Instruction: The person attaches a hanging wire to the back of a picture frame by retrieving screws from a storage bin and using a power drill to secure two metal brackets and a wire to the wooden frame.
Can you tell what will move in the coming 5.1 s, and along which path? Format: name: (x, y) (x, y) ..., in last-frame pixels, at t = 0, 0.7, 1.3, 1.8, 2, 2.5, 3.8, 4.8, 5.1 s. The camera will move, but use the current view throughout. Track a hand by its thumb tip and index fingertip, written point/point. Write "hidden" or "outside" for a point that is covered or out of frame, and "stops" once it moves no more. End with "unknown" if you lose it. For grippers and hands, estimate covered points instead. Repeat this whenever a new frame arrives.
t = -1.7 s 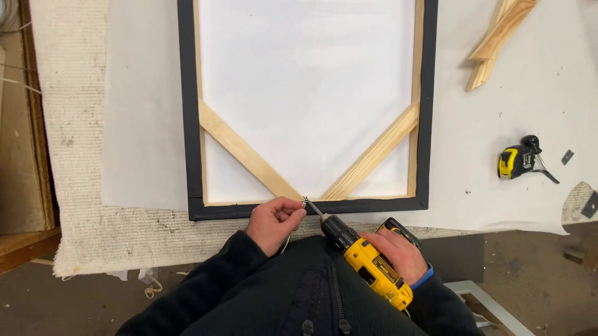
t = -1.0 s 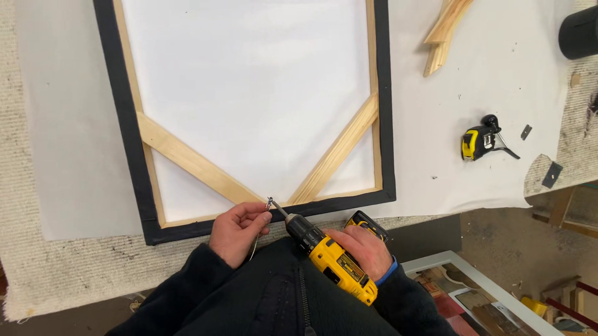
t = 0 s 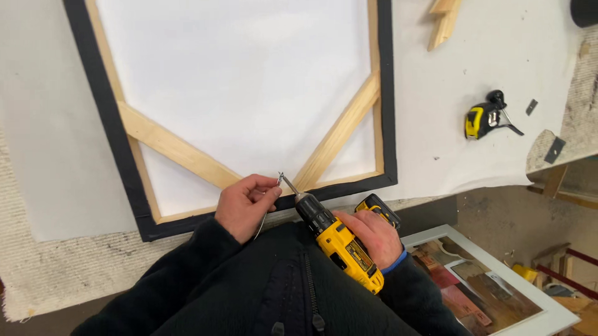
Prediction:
yellow and black cordless drill: (344, 247) (411, 178) (412, 172) (413, 171) (419, 164) (458, 79) (444, 70) (434, 140) (409, 171)
hanging wire with metal brackets: (261, 227) (348, 176) (344, 173) (344, 173) (346, 173) (346, 193) (262, 114) (298, 52) (283, 87)
left hand: (280, 192)/(279, 183) (373, 109)/(372, 106) (368, 110)/(365, 106) (369, 110)/(366, 107) (369, 112)/(365, 107) (331, 215)/(329, 217) (158, 139)/(162, 133) (375, 97)/(366, 85) (370, 103)/(354, 108)
right hand: (338, 241)/(336, 215) (409, 180)/(416, 151) (410, 183)/(416, 148) (412, 184)/(417, 149) (414, 177)/(421, 145) (441, 114)/(436, 75) (432, 105)/(456, 77) (432, 152)/(435, 141) (418, 186)/(415, 149)

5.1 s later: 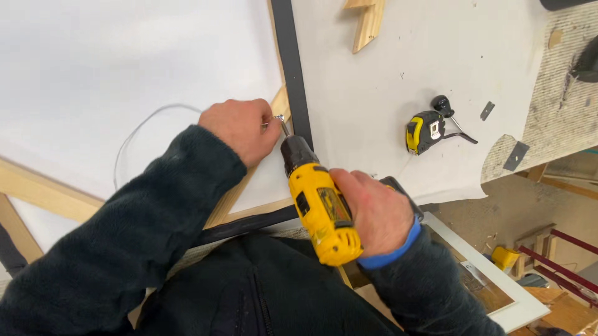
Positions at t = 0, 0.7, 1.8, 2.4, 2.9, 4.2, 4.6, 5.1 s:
yellow and black cordless drill: (320, 205) (319, 221) (334, 174) (352, 177) (359, 186) (330, 164) (320, 148) (352, 182)
hanging wire with metal brackets: (157, 111) (142, 114) (123, 113) (108, 107) (114, 104) (121, 101) (119, 102) (122, 106)
right hand: (328, 224)/(328, 178) (317, 219)/(321, 185) (329, 206)/(341, 162) (359, 178)/(337, 115) (351, 196)/(356, 162) (320, 175)/(326, 135) (306, 195)/(314, 121) (339, 181)/(347, 161)

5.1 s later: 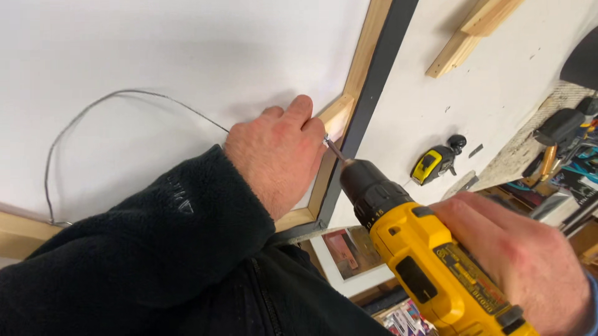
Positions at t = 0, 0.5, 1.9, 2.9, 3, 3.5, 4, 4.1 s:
yellow and black cordless drill: (432, 261) (419, 254) (470, 279) outside outside (514, 250) (466, 273) (463, 270)
hanging wire with metal brackets: (120, 91) (123, 87) (131, 79) (147, 134) (155, 136) (218, 104) stops
left hand: (324, 148)/(304, 138) (316, 145)/(299, 143) (328, 159)/(316, 126) (330, 141)/(292, 124) (328, 137)/(294, 125) (376, 193)/(378, 178) (363, 176)/(362, 176) (368, 175)/(368, 174)
right hand: (415, 254)/(420, 226) (406, 298)/(421, 209) (529, 157)/(534, 176) outside outside (481, 248)/(492, 230) (438, 264)/(423, 277) (437, 262)/(423, 274)

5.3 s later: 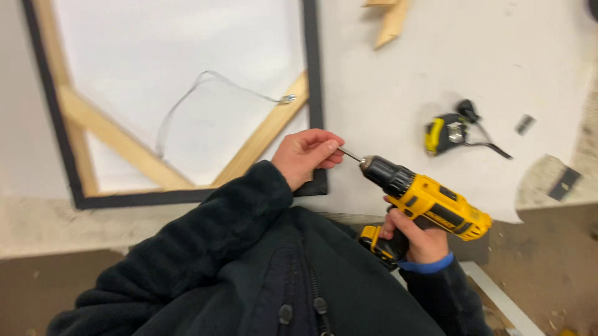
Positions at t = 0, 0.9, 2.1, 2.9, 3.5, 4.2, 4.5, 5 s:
yellow and black cordless drill: (428, 203) (408, 193) (258, 191) (235, 172) (185, 197) (132, 229) (128, 194) (113, 170)
hanging wire with metal brackets: (206, 74) (195, 58) (164, 142) (144, 171) (219, 134) (216, 149) (217, 139) (184, 127)
small metal screw: (337, 147) (305, 145) (126, 135) (83, 144) (95, 176) (79, 160) (74, 154) (91, 116)
left hand: (334, 145)/(339, 142) (87, 112)/(84, 113) (68, 119)/(82, 121) (89, 150)/(87, 153) (117, 182)/(120, 182) (110, 197)/(109, 185) (107, 168)/(111, 156) (117, 132)/(127, 123)
right hand: (389, 213)/(382, 202) (375, 207)/(370, 192) (224, 215)/(220, 198) (206, 196)/(213, 204) (180, 216)/(174, 197) (153, 238)/(137, 199) (129, 219)/(123, 177) (100, 185)/(100, 159)

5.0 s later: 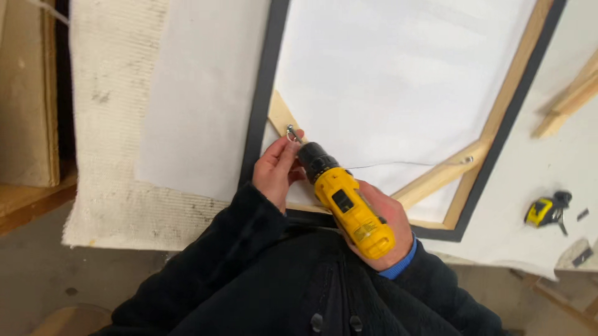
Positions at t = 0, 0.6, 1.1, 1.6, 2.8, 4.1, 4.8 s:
yellow and black cordless drill: (348, 205) (386, 250) (397, 239) (367, 230) (340, 177) (316, 189) (330, 194)
hanging wire with metal brackets: (378, 164) (376, 185) (362, 193) (379, 172) (372, 155) (361, 152) (367, 153)
small metal screw: (291, 129) (344, 175) (348, 199) (308, 161) (269, 118) (275, 117) (272, 121)
left hand: (292, 145)/(293, 134) (330, 197)/(328, 181) (327, 221)/(322, 209) (308, 178)/(305, 162) (286, 144)/(286, 123) (286, 142)/(283, 123) (282, 148)/(276, 127)
right hand: (322, 215)/(328, 188) (396, 252)/(391, 227) (425, 262)/(394, 238) (371, 240)/(364, 211) (317, 187)/(319, 169) (308, 208)/(315, 174) (316, 199)/(316, 179)

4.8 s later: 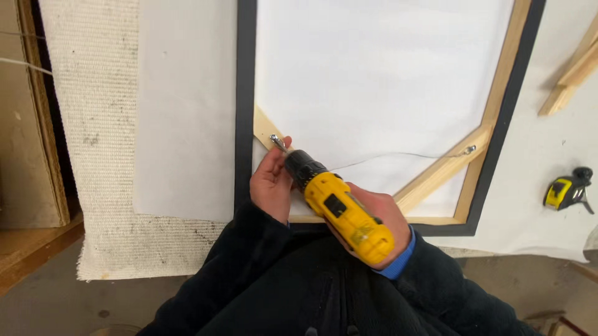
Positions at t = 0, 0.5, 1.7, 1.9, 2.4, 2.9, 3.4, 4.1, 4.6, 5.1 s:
yellow and black cordless drill: (341, 210) (344, 206) (341, 173) (347, 175) (355, 175) (353, 181) (355, 172) (289, 139) (535, 60) outside
hanging wire with metal brackets: (378, 156) (380, 157) (379, 126) (386, 127) (379, 130) (383, 133) (381, 133) (375, 131) stops
small metal screw: (274, 137) (277, 137) (269, 135) (270, 134) (272, 135) (275, 136) hidden hidden (286, 132) (286, 132)
left hand: (289, 160)/(280, 140) (296, 158)/(291, 139) (276, 142)/(263, 127) (276, 139)/(270, 130) (267, 132)/(264, 129) (269, 135)/(261, 127) (267, 133)/(256, 126) (260, 130)/(259, 129) (291, 141)/(282, 99) (346, 169)/(342, 128)
right hand: (327, 218)/(325, 196) (326, 216)/(327, 190) (344, 200)/(339, 174) (347, 200)/(344, 169) (358, 178)/(358, 167) (356, 181)/(352, 158) (351, 184)/(344, 146) (271, 87)/(280, 88) unknown

